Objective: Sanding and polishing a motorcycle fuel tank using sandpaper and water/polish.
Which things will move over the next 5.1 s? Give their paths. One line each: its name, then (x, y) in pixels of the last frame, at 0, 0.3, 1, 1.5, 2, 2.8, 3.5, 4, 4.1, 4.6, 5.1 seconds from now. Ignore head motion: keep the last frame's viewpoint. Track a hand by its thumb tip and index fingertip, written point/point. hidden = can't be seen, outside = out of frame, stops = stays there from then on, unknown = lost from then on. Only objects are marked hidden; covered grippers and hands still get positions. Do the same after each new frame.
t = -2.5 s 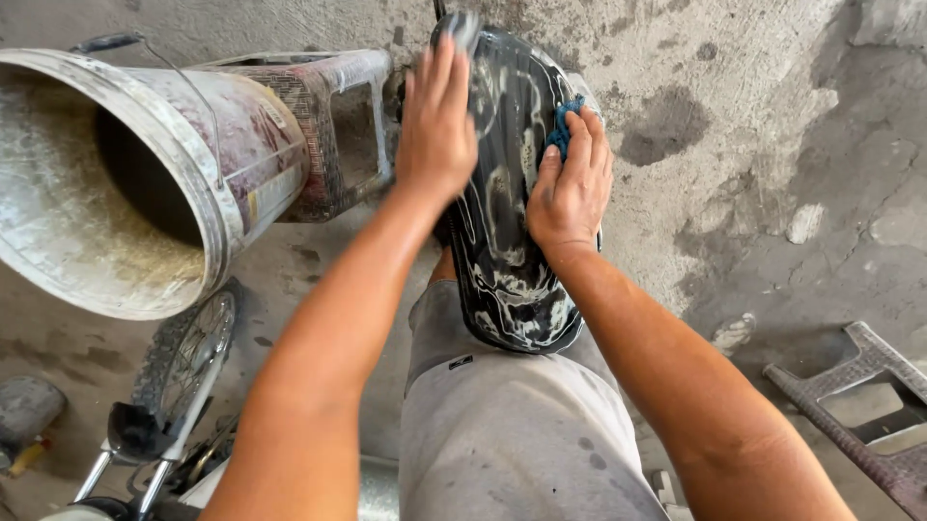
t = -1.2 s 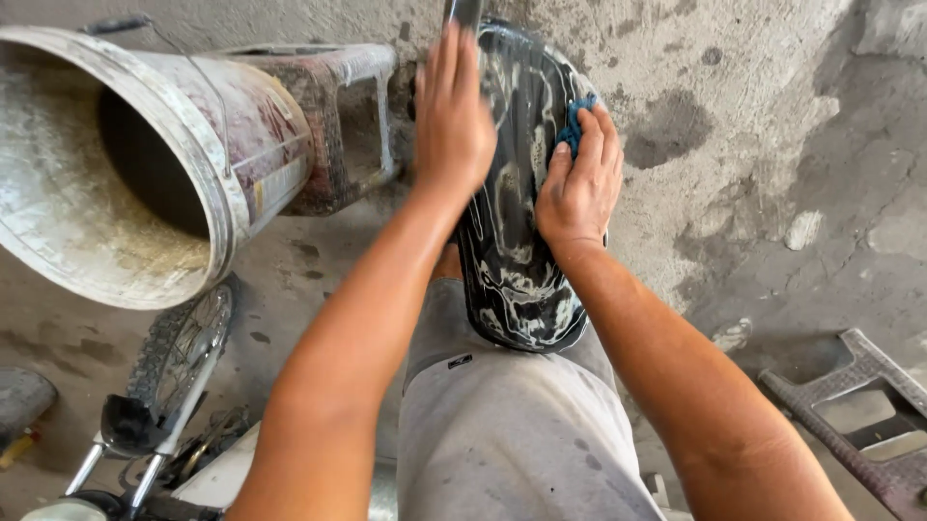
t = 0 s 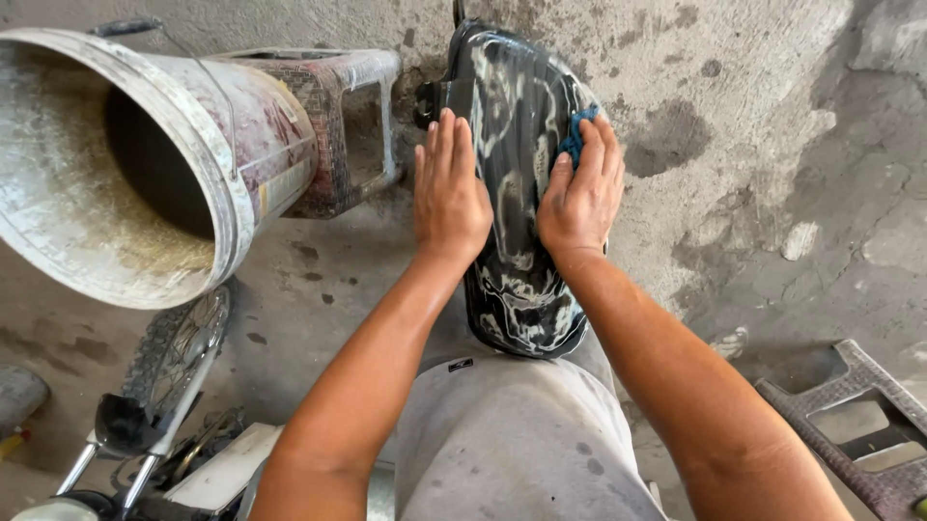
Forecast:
folded gray sandpaper strip: (453, 107) (455, 108) (457, 109) (489, 146) (418, 209) (410, 243) (405, 269) (378, 318) (379, 323) (371, 338) (165, 289)
blue cloth: (579, 130) (582, 130) (578, 126) (573, 127) (505, 205) (473, 218) (526, 166) (484, 336) (481, 346) (438, 379) (94, 278)
left hand: (467, 158)/(458, 107) (477, 54)/outside (466, 166)/(464, 110) (481, 195)/(506, 157) (416, 245)/(408, 197) (405, 284)/(401, 238) (390, 281)/(395, 246) (369, 330)/(368, 291) (371, 337)/(369, 301) (372, 356)/(359, 326) (171, 301)/(144, 276)
right hand: (568, 153)/(589, 117) (567, 157)/(587, 121) (564, 152)/(585, 116) (562, 154)/(581, 120) (495, 272)/(478, 230) (479, 280)/(462, 236) (501, 197)/(516, 144) (490, 360)/(474, 333) (490, 371)/(480, 346) (432, 379)/(430, 356) (134, 268)/(30, 250)

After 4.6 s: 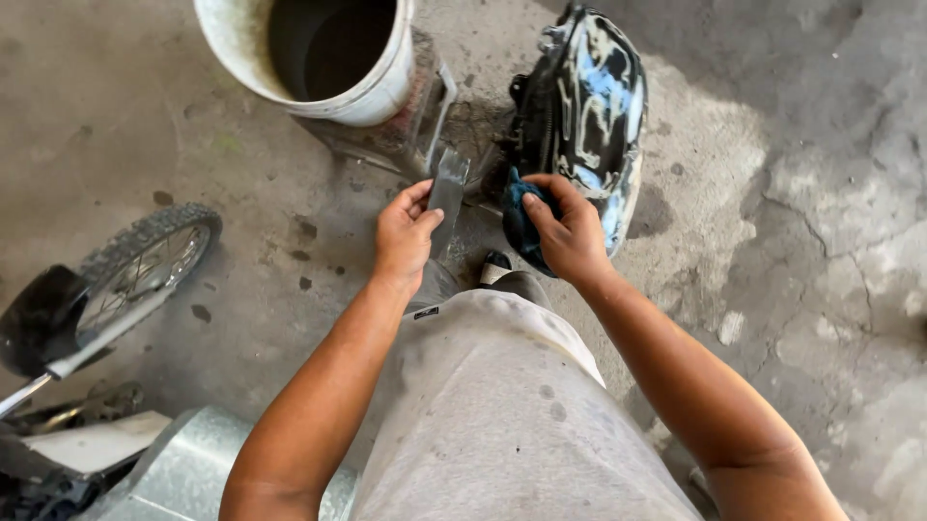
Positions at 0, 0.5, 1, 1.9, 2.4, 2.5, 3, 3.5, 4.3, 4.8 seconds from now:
folded gray sandpaper strip: (446, 195) (297, 71) (266, 64) (362, 36) outside outside outside (346, 26) outside (342, 43)
blue cloth: (524, 210) outside outside outside outside outside outside outside outside outside
left hand: (441, 212)/(438, 183) (297, 82)/(284, 55) (261, 76)/(253, 53) (355, 43)/(354, 22) outside (339, 3)/outside outside outside outside (329, 10)/outside
right hand: (527, 200)/(524, 189) outside (383, 56)/(380, 37) outside outside outside outside outside outside outside

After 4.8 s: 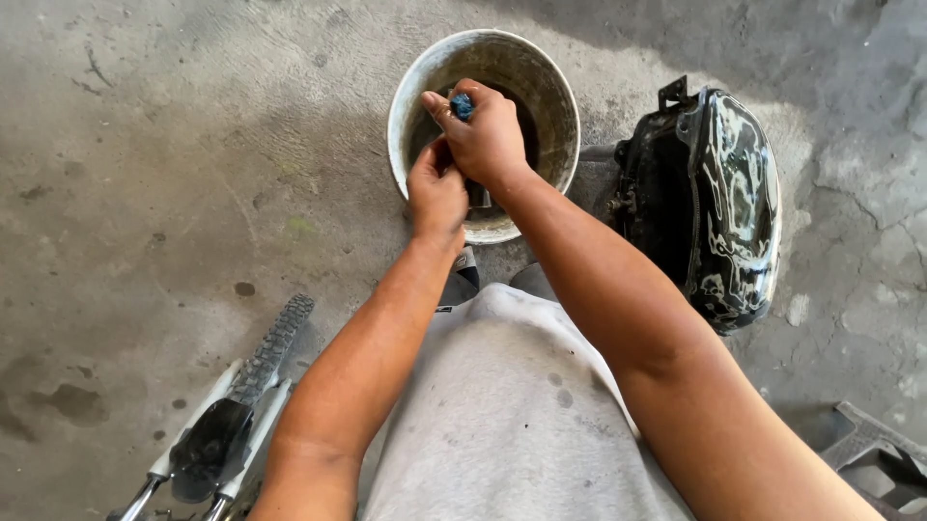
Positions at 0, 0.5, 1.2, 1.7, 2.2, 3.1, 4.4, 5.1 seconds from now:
folded gray sandpaper strip: (475, 185) (491, 162) (580, 226) (593, 243) (598, 246) (638, 253) (648, 258) (649, 255)
blue cloth: (462, 106) (526, 159) (681, 239) (675, 198) (703, 240) (660, 320) (655, 321) (650, 303)
left hand: (461, 159)/(461, 136) (485, 171)/(489, 150) (579, 237)/(572, 213) (590, 254)/(583, 231) (596, 254)/(590, 231) (634, 268)/(634, 245) (645, 272)/(644, 248) (644, 270)/(642, 247)
right hand: (426, 104)/(451, 123) (508, 171)/(542, 134) (667, 281)/(662, 250) (662, 245)/(648, 216) (699, 284)/(684, 253) (661, 325)/(669, 302) (654, 330)/(668, 320) (660, 307)/(665, 305)

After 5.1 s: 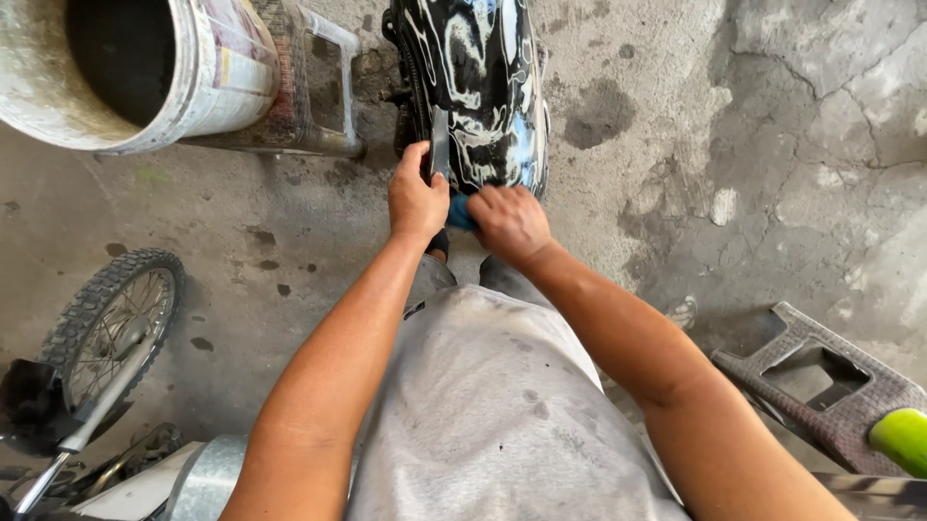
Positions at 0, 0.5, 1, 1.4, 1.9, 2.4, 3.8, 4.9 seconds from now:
folded gray sandpaper strip: (439, 151) (406, 119) (447, 136) (442, 89) (449, 28) (455, 53) outside outside
blue cloth: (462, 211) (522, 74) (506, 28) (500, 24) (505, 20) (508, 13) (519, 19) (522, 10)
left hand: (436, 170)/(426, 141) (408, 145)/(390, 113) (458, 175)/(443, 139) (439, 115)/(440, 87) (447, 69)/(446, 37) (441, 96)/(449, 60) outside outside
right hand: (479, 215)/(481, 212) (536, 96)/(529, 71) (467, 65)/(475, 25) (477, 54)/(480, 24) (480, 48)/(489, 10) (486, 47)/(493, 12) (492, 49)/(501, 17) (492, 52)/(500, 19)

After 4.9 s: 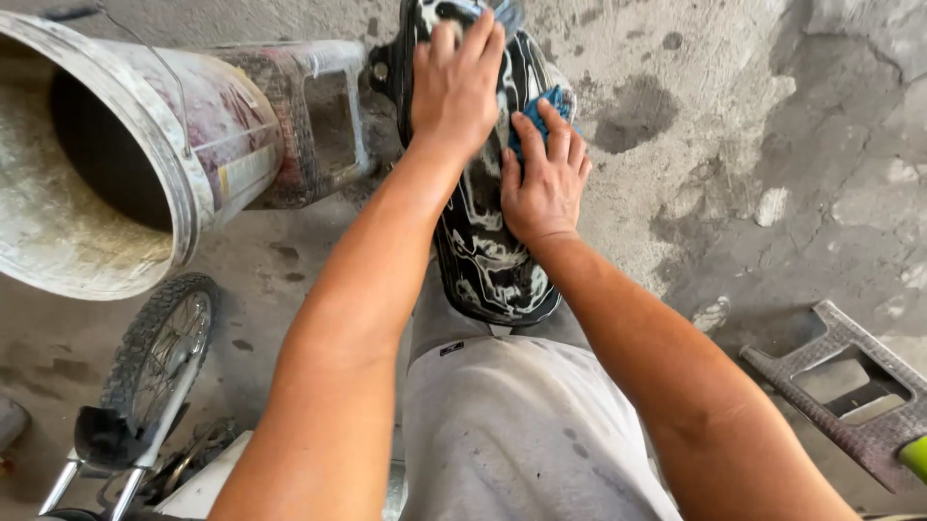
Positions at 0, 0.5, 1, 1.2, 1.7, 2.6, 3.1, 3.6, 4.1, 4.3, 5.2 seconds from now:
folded gray sandpaper strip: (501, 22) (493, 65) (471, 109) (495, 26) (500, 27) (469, 176) (460, 160) (477, 137) (488, 72) (468, 143) (491, 46)
blue cloth: (540, 119) (540, 126) (538, 127) (538, 131) (544, 123) (533, 137) (540, 139) (540, 135) stops
left hand: (479, 87)/(496, 40) (468, 110)/(486, 67) (449, 161)/(469, 124) (477, 66)/(488, 28) (486, 73)/(494, 30) (458, 227)/(472, 190) (441, 215)/(458, 174) (451, 195)/(469, 154) (464, 126)/(483, 84) (450, 192)/(470, 157) (466, 104)/(486, 61)

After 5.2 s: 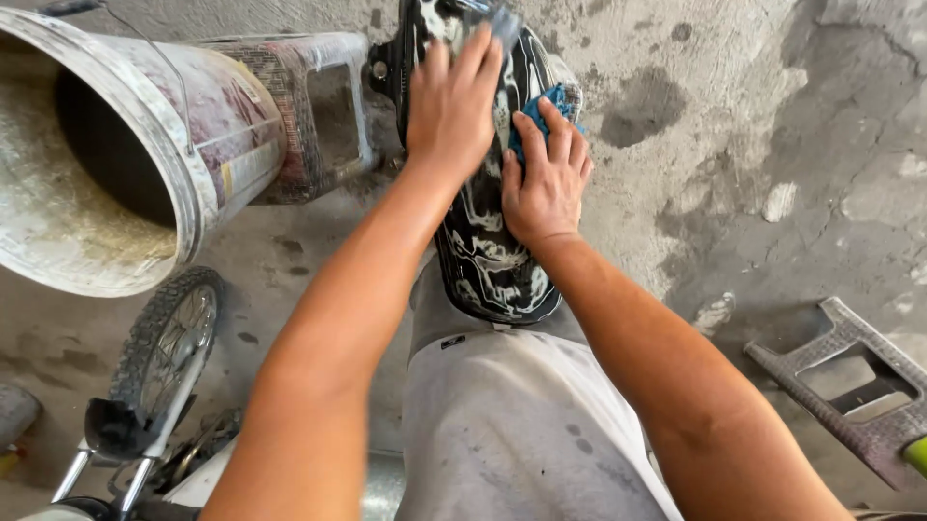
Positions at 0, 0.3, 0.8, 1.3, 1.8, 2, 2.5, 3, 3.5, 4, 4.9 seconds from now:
folded gray sandpaper strip: (498, 32) (492, 100) (496, 149) (469, 169) (497, 139) (500, 110) (496, 154) (487, 178) (502, 120) (492, 46) (505, 70)
left hand: (472, 92)/(493, 47) (461, 154)/(483, 117) (465, 192)/(487, 159) (441, 219)/(465, 182) (467, 191)/(490, 153) (460, 158)/(491, 124) (464, 206)/(487, 169) (459, 215)/(482, 177) (476, 173)/(493, 133) (481, 106)/(498, 66) (479, 117)/(501, 80)
right hand: (510, 164)/(519, 125) (511, 161)/(530, 116) (514, 171)/(532, 120) (516, 168)/(533, 118) (515, 172)/(533, 123) (517, 176)/(534, 121) (514, 178)/(532, 123) (516, 177)/(538, 118) stops

